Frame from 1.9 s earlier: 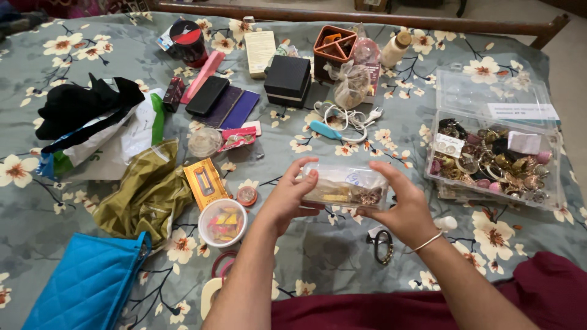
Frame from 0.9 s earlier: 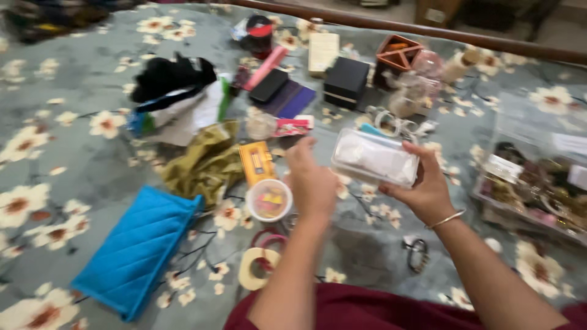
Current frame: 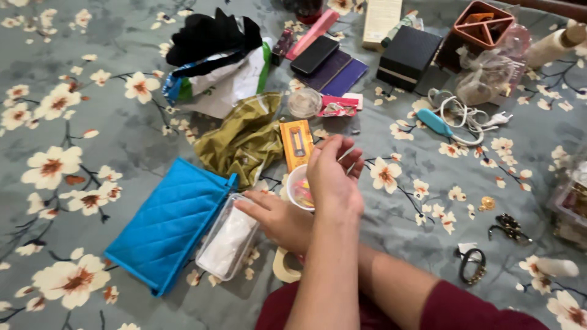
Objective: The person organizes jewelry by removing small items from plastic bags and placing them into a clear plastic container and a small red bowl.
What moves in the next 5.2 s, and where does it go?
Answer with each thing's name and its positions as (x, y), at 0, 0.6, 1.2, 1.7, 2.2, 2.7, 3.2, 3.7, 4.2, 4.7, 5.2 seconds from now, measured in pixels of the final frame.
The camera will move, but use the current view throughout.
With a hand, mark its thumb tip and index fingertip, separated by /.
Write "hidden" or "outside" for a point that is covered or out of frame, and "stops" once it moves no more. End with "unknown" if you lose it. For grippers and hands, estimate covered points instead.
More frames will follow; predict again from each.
round white tub with colorful packets: (299, 188) (295, 178) (221, 207) stops
small round red container: (330, 163) (330, 163) (343, 164) (355, 164) (459, 204) (458, 209) (429, 193) (422, 188) (409, 172) (388, 161) (384, 161)
small clear round lid: (330, 160) (330, 160) (343, 162) (355, 163) (458, 201) (458, 206) (466, 195) (430, 213) hidden hidden hidden
chain necklace with amber pendant: hidden hidden hidden hidden hidden hidden (430, 193) (423, 189) (415, 203) (396, 201) (406, 192)
left hand: (336, 139)/(335, 140) (393, 142)/(397, 143) (381, 147)/(385, 148) (317, 142)/(318, 146) (448, 175)/(474, 198) (453, 182)/(475, 201) (420, 171)/(440, 187) (420, 175)/(430, 179) (412, 165)/(412, 160) (381, 152)/(383, 148) (374, 150)/(382, 151)
right hand: (265, 218)/(246, 202) (312, 174)/(317, 176) (305, 182)/(307, 176) (347, 172)/(360, 151) (453, 219)/(481, 185) (453, 226)/(483, 193) (460, 215)/(467, 180) (444, 204)/(445, 185) (435, 199)/(415, 189) (402, 202)/(403, 198) (416, 189)/(415, 183)

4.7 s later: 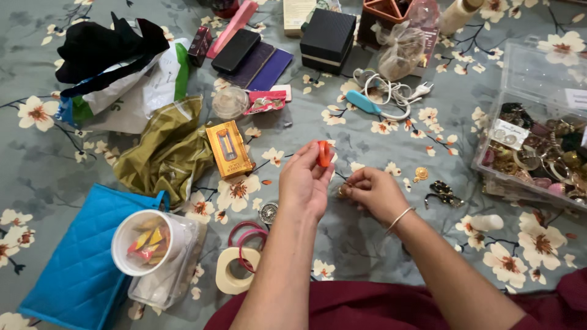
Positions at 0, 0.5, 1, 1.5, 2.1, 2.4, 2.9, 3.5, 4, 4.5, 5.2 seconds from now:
small round red container: (324, 153) (319, 154) (316, 155) (317, 157) (318, 158) (319, 157) (321, 157) (312, 158) (294, 159) (296, 158) (308, 158)
chain necklace with amber pendant: (343, 191) (352, 180) (367, 165) (364, 166) (373, 161) (380, 159) (396, 151) (353, 146) (334, 161) (359, 148) (359, 148)
thin gold chain: hidden hidden hidden hidden hidden hidden hidden hidden (329, 173) (332, 169) (379, 128)
left hand: (312, 146)/(315, 142) (305, 145)/(314, 144) (299, 149)/(320, 145) (301, 151)/(320, 147) (302, 150)/(320, 147) (302, 151)/(321, 147) (304, 149)/(323, 147) (294, 151)/(312, 148) (276, 154)/(289, 152) (277, 153)/(292, 151) (289, 152)/(306, 150)
right hand: (347, 191)/(349, 186) (360, 175)/(358, 169) (387, 158)/(385, 145) (362, 173)/(367, 162) (384, 171)/(392, 163) (409, 154)/(411, 147) (434, 130)/(428, 124) (387, 112)/(381, 104) (361, 157)/(360, 151) (342, 164)/(340, 160) (392, 123)/(388, 116)

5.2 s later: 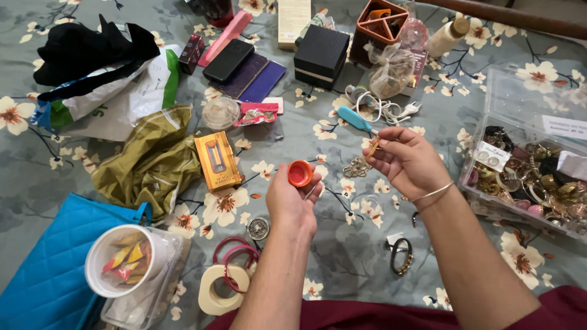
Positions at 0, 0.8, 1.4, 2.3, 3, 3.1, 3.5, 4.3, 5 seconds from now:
small round red container: (300, 173) (294, 175) (295, 173) (298, 175) (340, 184) stops
thin gold chain: (372, 147) (351, 170) (347, 196) (342, 199) (376, 174) (375, 172) (352, 174) (345, 189) (341, 190)
left hand: (281, 166)/(299, 165) (277, 167)/(292, 166) (276, 166)/(290, 165) (279, 167)/(294, 165) (328, 173)/(342, 179) stops
right hand: (385, 142)/(381, 135) (369, 162)/(365, 150) (366, 190)/(363, 180) (344, 210)/(346, 206) (400, 160)/(389, 164) (403, 156)/(391, 161) (384, 142)/(372, 147) (350, 177)/(347, 178) (358, 185)/(359, 177)

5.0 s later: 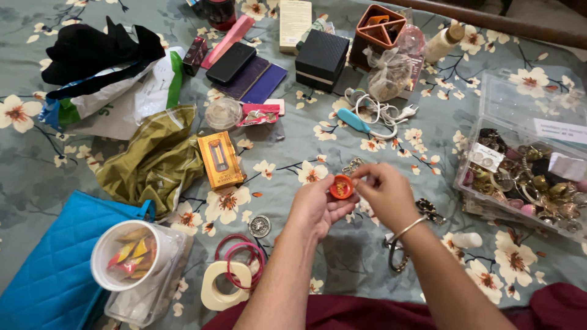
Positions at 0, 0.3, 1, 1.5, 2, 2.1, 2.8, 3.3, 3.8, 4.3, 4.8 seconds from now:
small round red container: (341, 187) (333, 187) (328, 186) (343, 191) (346, 191) (346, 191) (339, 185) (344, 191) (331, 204) (332, 211) (332, 211)
small clear round lid: (369, 205) (369, 205) (369, 200) (349, 186) (347, 190) (347, 190) (346, 190) (346, 190) (334, 202) (332, 208) (332, 208)
thin gold chain: (341, 189) (334, 187) (329, 187) hidden hidden hidden hidden hidden hidden hidden hidden
left hand: (329, 176)/(343, 182) (322, 176)/(333, 180) (320, 176)/(325, 181) (334, 181)/(342, 186) (334, 178)/(341, 185) (336, 180)/(342, 185) (334, 180)/(340, 182) (337, 183)/(339, 185) (330, 194)/(334, 201) (323, 198)/(320, 195) (413, 208)/(411, 209)
right hand: (358, 183)/(359, 176) (396, 193)/(399, 190) (361, 204)/(367, 190) (349, 197)/(353, 173) (344, 201)/(346, 177) (343, 202)/(345, 177) (337, 193)/(347, 180) (335, 200)/(346, 174) (380, 205)/(389, 199) (408, 245)/(416, 242) (427, 231)/(431, 227)

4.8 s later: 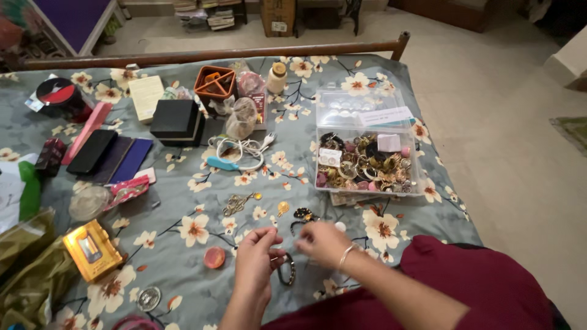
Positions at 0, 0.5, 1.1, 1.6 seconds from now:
large clear hinged jewelry box: (367, 156) (372, 158) (356, 167) (359, 168)
left hand: (271, 233)/(273, 233) (280, 228)/(284, 229) stops
right hand: (296, 245)/(302, 238) (425, 175)/(427, 181) (398, 182)/(407, 193) (429, 148)/(434, 147)

